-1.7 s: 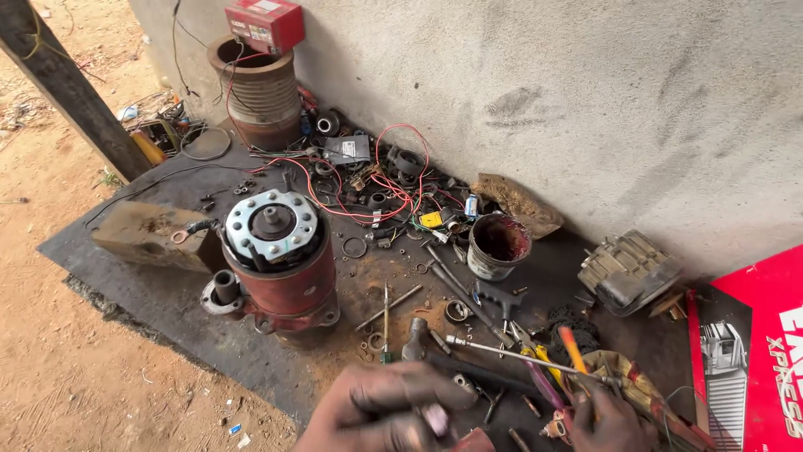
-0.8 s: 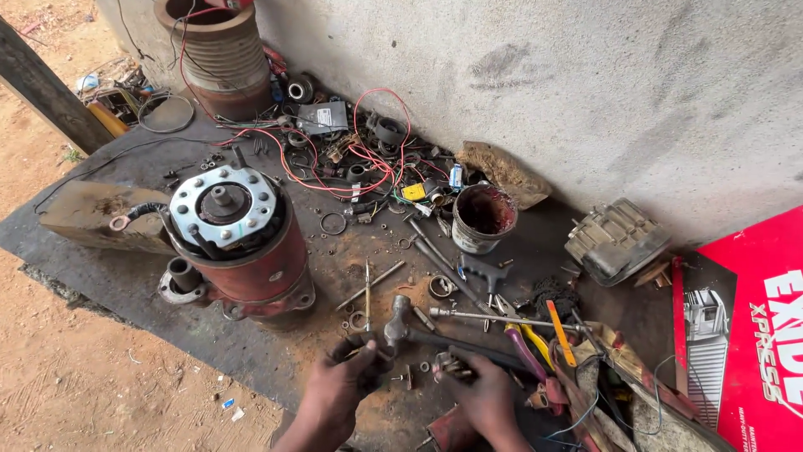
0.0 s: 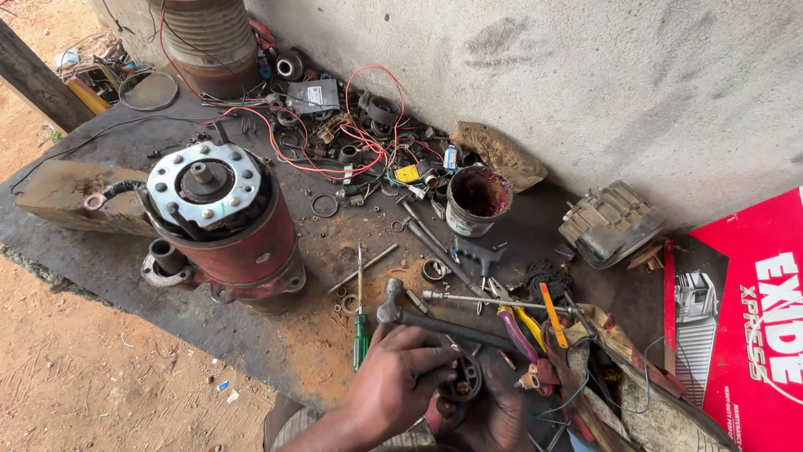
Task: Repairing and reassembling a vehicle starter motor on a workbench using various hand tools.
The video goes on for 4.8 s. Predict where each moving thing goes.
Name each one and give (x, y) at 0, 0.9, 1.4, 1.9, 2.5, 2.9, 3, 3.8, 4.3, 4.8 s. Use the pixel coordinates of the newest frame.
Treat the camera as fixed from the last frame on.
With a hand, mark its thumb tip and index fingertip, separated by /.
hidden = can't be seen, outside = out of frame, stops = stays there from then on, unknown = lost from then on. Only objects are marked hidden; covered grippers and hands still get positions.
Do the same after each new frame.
black solenoid cap with red rim: (460, 377) (446, 365) (427, 359) (420, 369) (418, 376) (419, 378) (418, 380) (421, 369) (425, 371) (431, 381)
copper terminal bolt: (453, 348) hidden hidden (428, 361) (429, 377) (433, 382) (431, 384) hidden hidden hidden
left hand: (446, 377)/(455, 352) (436, 366)/(432, 353) (447, 365)/(423, 338) (420, 332)/(432, 346) (428, 344)/(434, 358) (431, 353)/(440, 366) (429, 356)/(437, 368) (448, 400)/(421, 353) (463, 430)/(422, 354) (471, 425)/(438, 365)
right hand: (492, 367)/(460, 351) (471, 367)/(448, 357) (456, 360)/(448, 349) (436, 380)/(437, 362) (439, 390)/(441, 374) (436, 394)/(442, 382) (435, 397)/(440, 387) (449, 408)/(452, 389) (450, 411)/(456, 389) (455, 411)/(454, 391)

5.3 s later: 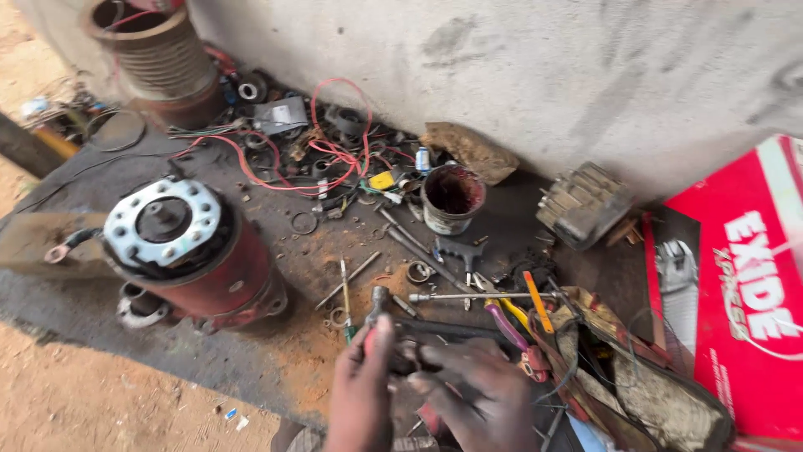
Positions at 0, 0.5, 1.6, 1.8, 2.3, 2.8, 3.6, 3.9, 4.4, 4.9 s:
black solenoid cap with red rim: (399, 352) (416, 375) (414, 384) (415, 392) (406, 405) (360, 400) (377, 398) (387, 399) (390, 405) (395, 405)
copper terminal bolt: hidden (434, 369) hidden hidden hidden hidden (385, 386) (389, 388) (396, 391) (403, 393)
small metal washer: hidden hidden hidden (431, 348) (431, 348) (428, 356) (413, 361) (401, 388) (394, 386) hidden
left hand: (395, 334)/(404, 335) (395, 330)/(419, 345) (420, 364)/(427, 358) (420, 374)/(419, 376) (403, 384)/(403, 395) (360, 364)/(373, 385) (370, 365)/(386, 384) (385, 365)/(396, 386) (388, 371)/(401, 396) (389, 373)/(403, 392)
right hand: (428, 381)/(433, 346) (444, 383)/(435, 346) (446, 391)/(435, 370) (449, 391)/(432, 371) (415, 398)/(414, 395) (429, 362)/(430, 347) (419, 358)/(418, 350) (405, 392)/(404, 388) (401, 397)/(398, 382) (423, 390)/(418, 364)

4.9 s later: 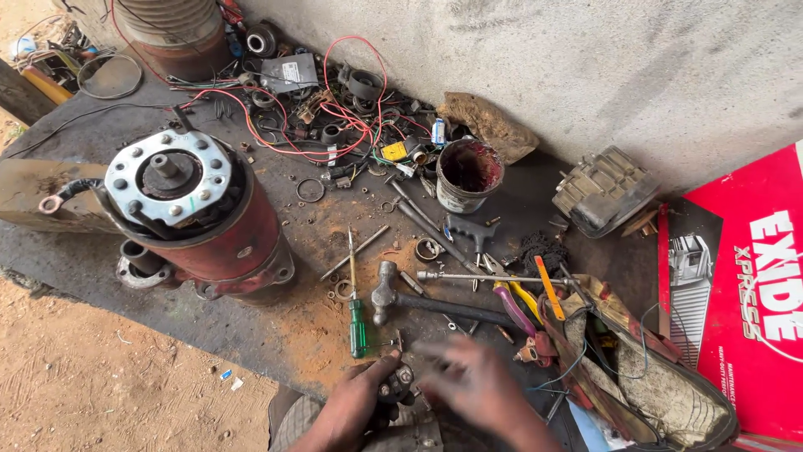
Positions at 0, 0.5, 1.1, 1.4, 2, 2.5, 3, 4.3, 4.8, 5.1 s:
black solenoid cap with red rim: (395, 385) (391, 382) (397, 393) (398, 399) (399, 404) (395, 398) (320, 343) (370, 321) (379, 324) (380, 334)
T-handle socket wrench: (496, 277) (496, 277) (496, 277) (496, 277) (496, 277) (496, 277) (493, 280) (525, 316) (492, 367) (490, 363)
copper terminal bolt: (404, 374) (402, 370) hidden hidden hidden hidden (331, 331) hidden hidden hidden
small hex nut: (452, 326) (449, 333) (410, 387) (409, 392) (411, 400) (406, 392) hidden hidden hidden hidden
left hand: (391, 353)/(404, 373) (388, 348)/(402, 365) (397, 357)/(410, 381) (402, 362)/(411, 389) (402, 375)/(421, 387) (395, 368)/(416, 379) (316, 314)/(334, 330) (374, 302)/(370, 326) (378, 298)/(379, 319) (383, 307)/(382, 327)
right hand: (425, 372)/(421, 346) (451, 342)/(450, 332) (414, 401)/(409, 378) (419, 411)/(409, 386) (402, 423)/(411, 394) (408, 408)/(404, 380) (536, 256)/(547, 252) (615, 325)/(588, 344) (741, 324)/(677, 342) unknown

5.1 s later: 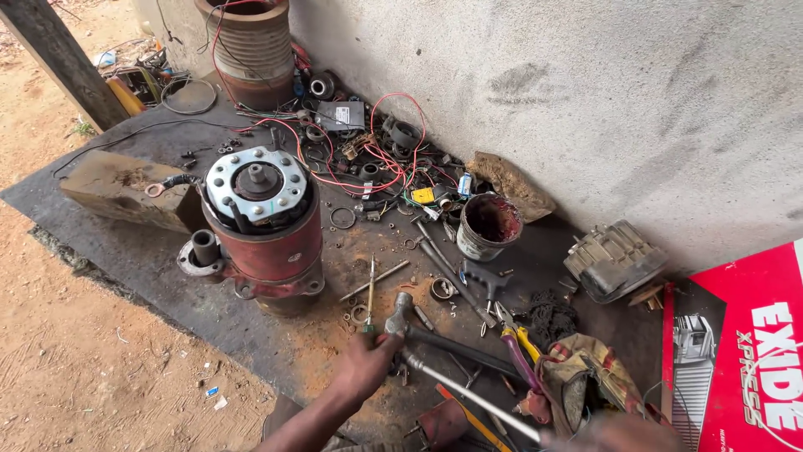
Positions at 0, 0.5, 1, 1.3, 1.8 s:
black solenoid cap with red rim: (391, 359) (430, 425) (412, 401) (411, 396) (412, 387)
T-handle socket wrench: (496, 394) (503, 367) (488, 333) (499, 332) (557, 394)
left hand: (398, 333)/(393, 353) (442, 403)/(450, 413) (416, 371)/(420, 399) (418, 369)/(417, 401) (404, 333)/(421, 374)

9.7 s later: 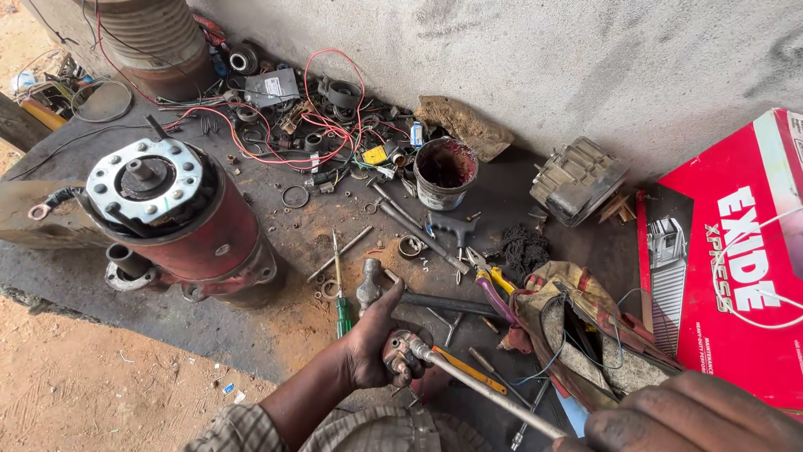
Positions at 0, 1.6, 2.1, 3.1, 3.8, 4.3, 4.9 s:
black solenoid cap with red rim: (403, 355) (372, 329) (357, 315) (447, 357) (446, 353) (330, 357) (357, 348)
T-handle socket wrench: (499, 398) (482, 370) (602, 360) (603, 342) stops
orange hacksaw blade: (470, 370) (470, 370) (470, 370) (470, 370) (470, 370) (470, 370) (429, 342)
left hand: (397, 280)/(424, 343) (380, 305)/(381, 313) (380, 328)/(367, 301) (458, 391)/(440, 322) (452, 390)/(437, 320) (350, 349)/(357, 349) (369, 347)/(355, 336)
right hand: outside/(605, 423) (602, 418)/(608, 411) (756, 374)/(757, 353) (477, 378)/(468, 337) (482, 367)/(467, 332) (504, 348)/(498, 339) (425, 341)/(448, 346)

